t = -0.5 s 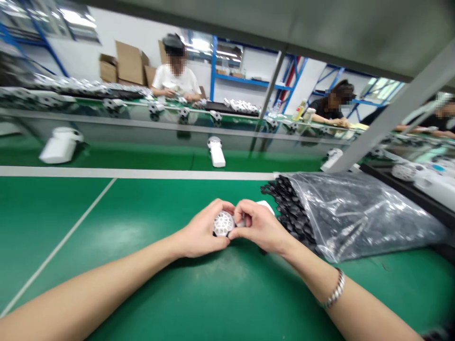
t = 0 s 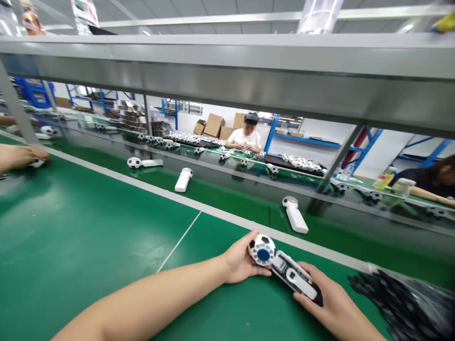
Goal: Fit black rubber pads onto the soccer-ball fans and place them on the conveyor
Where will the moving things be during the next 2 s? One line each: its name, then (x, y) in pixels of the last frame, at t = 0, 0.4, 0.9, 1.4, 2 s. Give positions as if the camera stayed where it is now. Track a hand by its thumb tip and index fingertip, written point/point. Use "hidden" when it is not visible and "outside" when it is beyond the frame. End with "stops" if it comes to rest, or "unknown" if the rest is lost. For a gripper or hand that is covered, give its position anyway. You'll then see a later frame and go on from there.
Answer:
white soccer-ball handheld fan: (284, 268) (266, 195) (272, 202) stops
left hand: (256, 227)/(267, 247) (259, 234)/(262, 241) (275, 284)/(280, 269) outside outside
right hand: (298, 287)/(293, 263) (260, 198)/(262, 201) (260, 243)/(260, 231) outside outside/(317, 339)

